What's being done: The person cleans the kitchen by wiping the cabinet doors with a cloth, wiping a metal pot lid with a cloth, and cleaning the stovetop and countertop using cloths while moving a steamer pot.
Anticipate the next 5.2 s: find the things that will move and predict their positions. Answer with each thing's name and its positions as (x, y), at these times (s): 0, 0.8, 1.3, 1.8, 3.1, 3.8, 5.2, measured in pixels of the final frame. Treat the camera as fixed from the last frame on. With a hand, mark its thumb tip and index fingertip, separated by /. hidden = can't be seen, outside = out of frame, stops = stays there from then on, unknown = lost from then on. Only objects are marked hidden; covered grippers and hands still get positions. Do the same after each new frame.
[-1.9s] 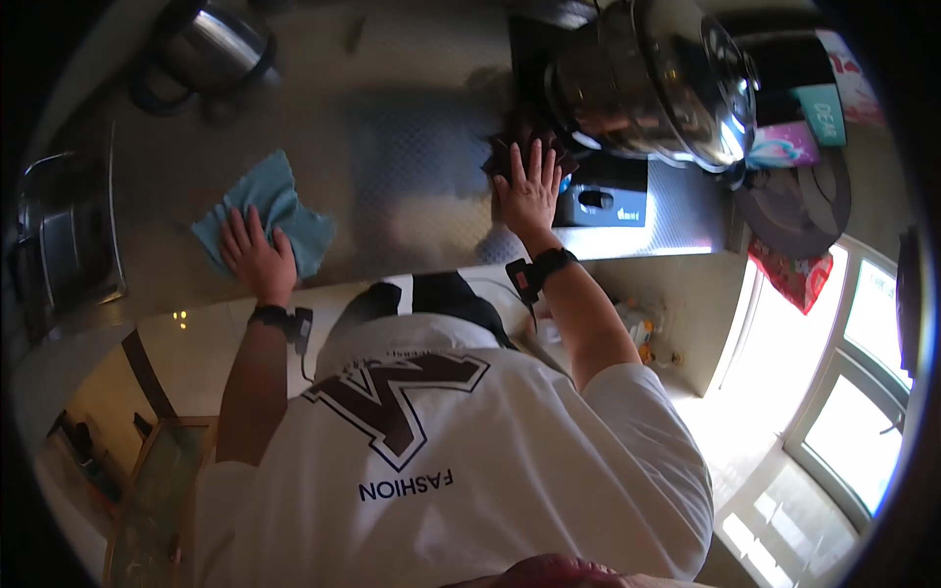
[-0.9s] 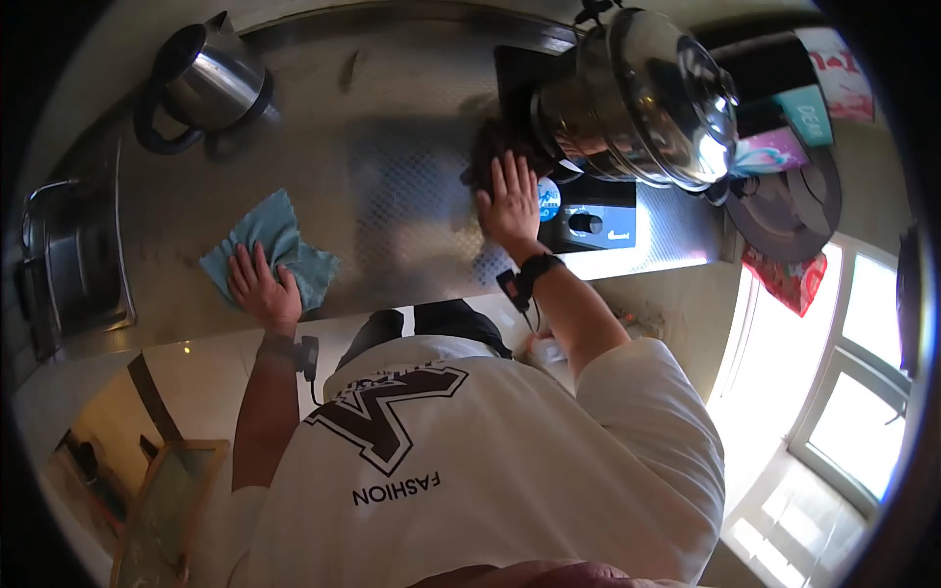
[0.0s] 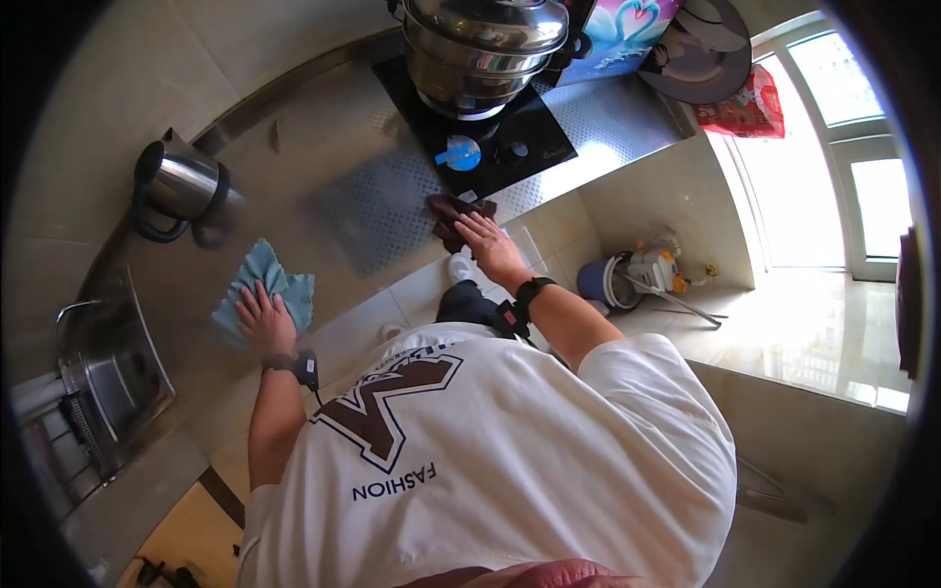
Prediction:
teal cloth: (268, 293) (406, 193) stops
dark brown cloth: (459, 218) (546, 110) (548, 110) (550, 113) (549, 112) (549, 107) (539, 113)
steel steamer pot with lid: (479, 44) (479, 44) (466, 34) (462, 42) (473, 41) (475, 41) (227, 250)
left hand: (276, 298)/(256, 284) (385, 111)/(372, 119) (377, 14)/(392, 21) (402, 32)/(399, 20) (434, 46)/(421, 21) (442, 55)/(427, 26) (216, 337)/(208, 328)
right hand: (474, 244)/(459, 221) (538, 128)/(542, 108) (538, 126)/(542, 103) (537, 126)/(541, 104) (535, 126)/(540, 104) (537, 126)/(542, 104) (530, 130)/(533, 106)

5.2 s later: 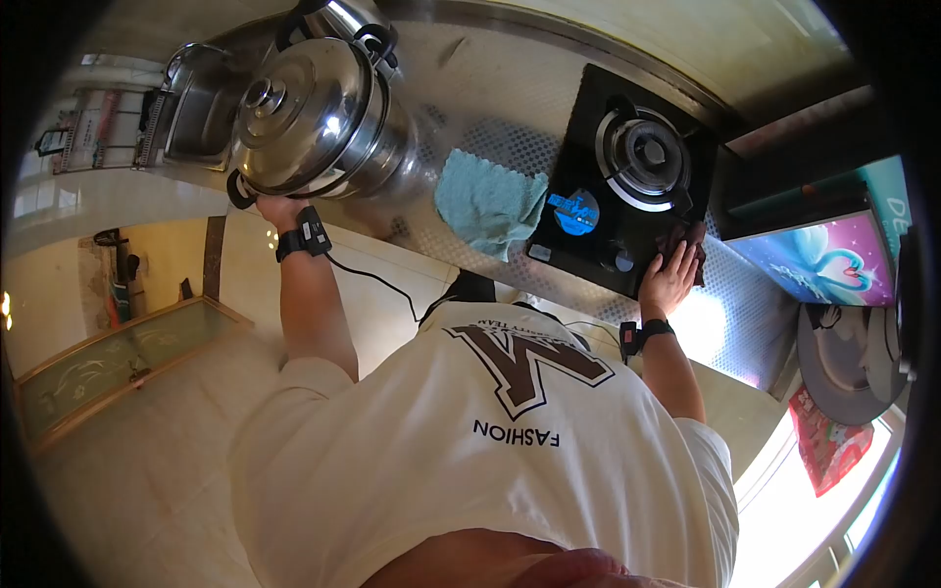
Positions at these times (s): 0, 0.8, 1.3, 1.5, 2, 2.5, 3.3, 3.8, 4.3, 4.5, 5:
teal cloth: (490, 203) (490, 203) (490, 203) (490, 203) (490, 203) (490, 203) (515, 176) (587, 105) (611, 100) (600, 131) (625, 89)
dark brown cloth: (682, 251) (695, 238) (701, 238) (704, 239) (701, 240) (696, 238) (700, 241) stops
black ring burner grate: (644, 157) (644, 157) (649, 158) (645, 157) (549, 89) (467, 64) (461, 56) stops
left hand: (263, 175)/(266, 161) (348, 207)/(350, 203) (630, 182)/(607, 166) (627, 178)/(604, 175) (546, 120)/(521, 127) (467, 88)/(449, 102) (523, 195)/(532, 173) (591, 132)/(604, 107) (609, 138)/(620, 117) (597, 174)/(609, 149) (620, 118)/(630, 111)
right hand: (660, 255)/(685, 240) (681, 243)/(700, 233) stops

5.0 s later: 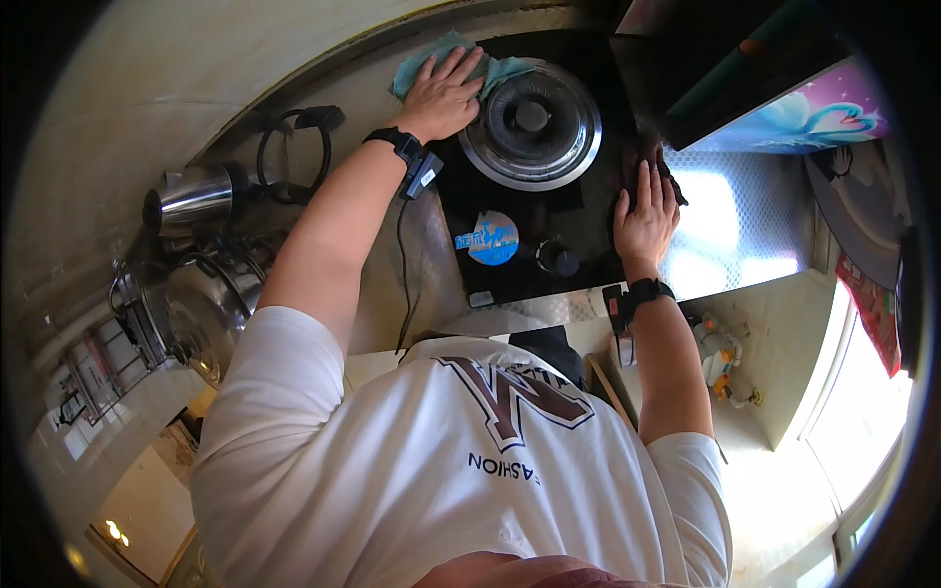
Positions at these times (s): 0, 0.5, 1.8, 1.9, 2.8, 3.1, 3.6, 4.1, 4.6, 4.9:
teal cloth: (448, 69) (490, 176) (618, 88) (628, 99) (485, 325) (480, 307) (456, 261) (439, 344) (435, 416) (453, 470)
left hand: (471, 101)/(479, 80) (509, 202)/(499, 166) (601, 117)/(592, 83) (603, 141)/(598, 105) (393, 211)/(425, 195) (397, 229)/(418, 214) (444, 252)/(421, 244) (379, 274)/(381, 250) (376, 292)/(376, 258) (340, 303)/(350, 260)

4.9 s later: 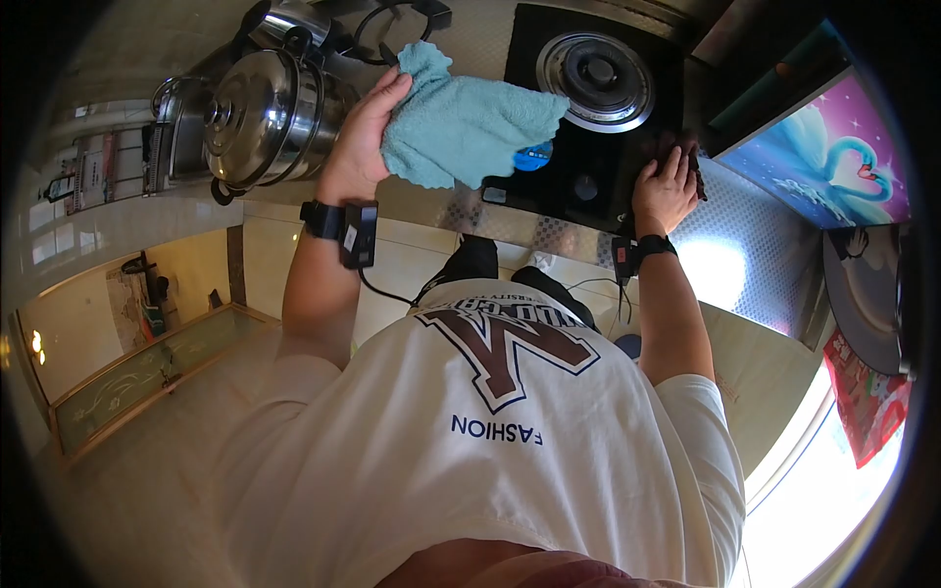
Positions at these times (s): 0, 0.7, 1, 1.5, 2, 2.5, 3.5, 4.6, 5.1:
teal cloth: (463, 125) (462, 142) (446, 164) (445, 165) (445, 159) (485, 151) (494, 160) (492, 157) (452, 155)
left hand: (405, 77)/(428, 61) (459, 191)/(461, 186) (438, 213)/(439, 208) (474, 154)/(474, 142) (428, 154)/(434, 130) (464, 208)/(465, 198) (479, 191)/(485, 181) (448, 166)/(429, 165) (403, 141)/(398, 134)

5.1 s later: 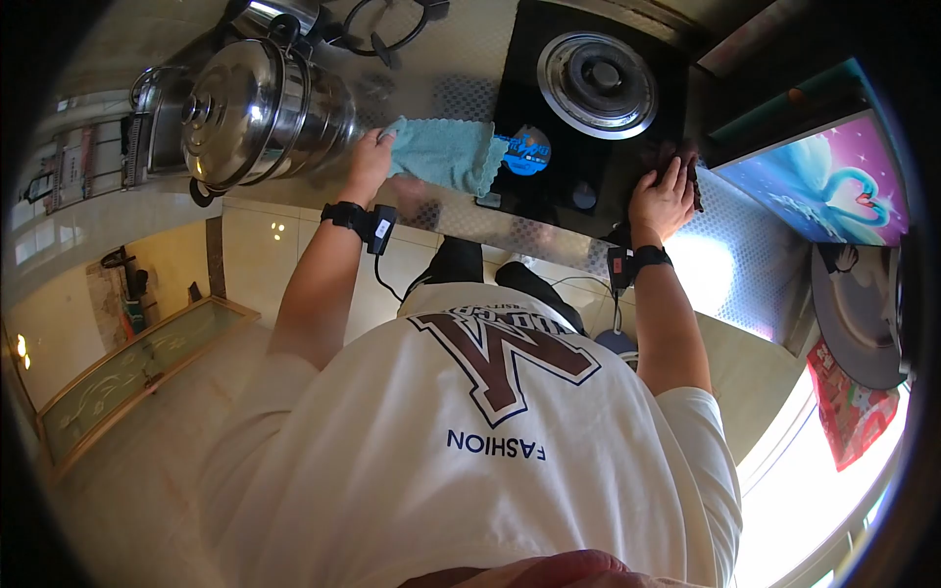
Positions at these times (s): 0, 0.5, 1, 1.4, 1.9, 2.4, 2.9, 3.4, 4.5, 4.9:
teal cloth: (444, 154) (478, 167) (498, 159) (536, 100) (556, 25) (599, 26) (601, 27) (557, 28) (580, 124) (479, 80)
dark brown cloth: (673, 171) (670, 168) (676, 171) (684, 168) stops
left hand: (393, 138)/(387, 131) (449, 140)/(438, 128) (508, 199)/(514, 158) (545, 145)/(559, 107) (548, 62)/(570, 41) (573, 41)/(604, 44) (581, 36)/(603, 42) (549, 64)/(557, 48) (564, 130)/(596, 131) (482, 109)/(486, 85)

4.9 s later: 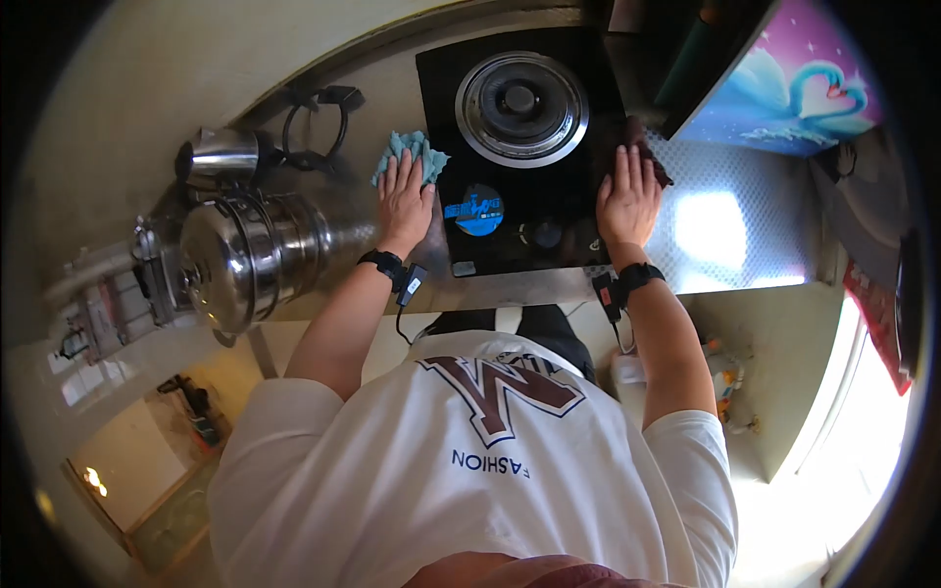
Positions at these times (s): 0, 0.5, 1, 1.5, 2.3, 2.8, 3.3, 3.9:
dark brown cloth: (635, 153) (582, 90) (571, 65) (553, 48) (585, 123) (581, 66) (550, 45) (573, 67)
right hand: (611, 176)/(622, 146) (584, 129)/(568, 98) (589, 95)/(557, 76) (573, 64)/(537, 68) (595, 156)/(566, 129) (595, 107)/(588, 100) (551, 65)/(533, 52) (580, 105)/(570, 76)

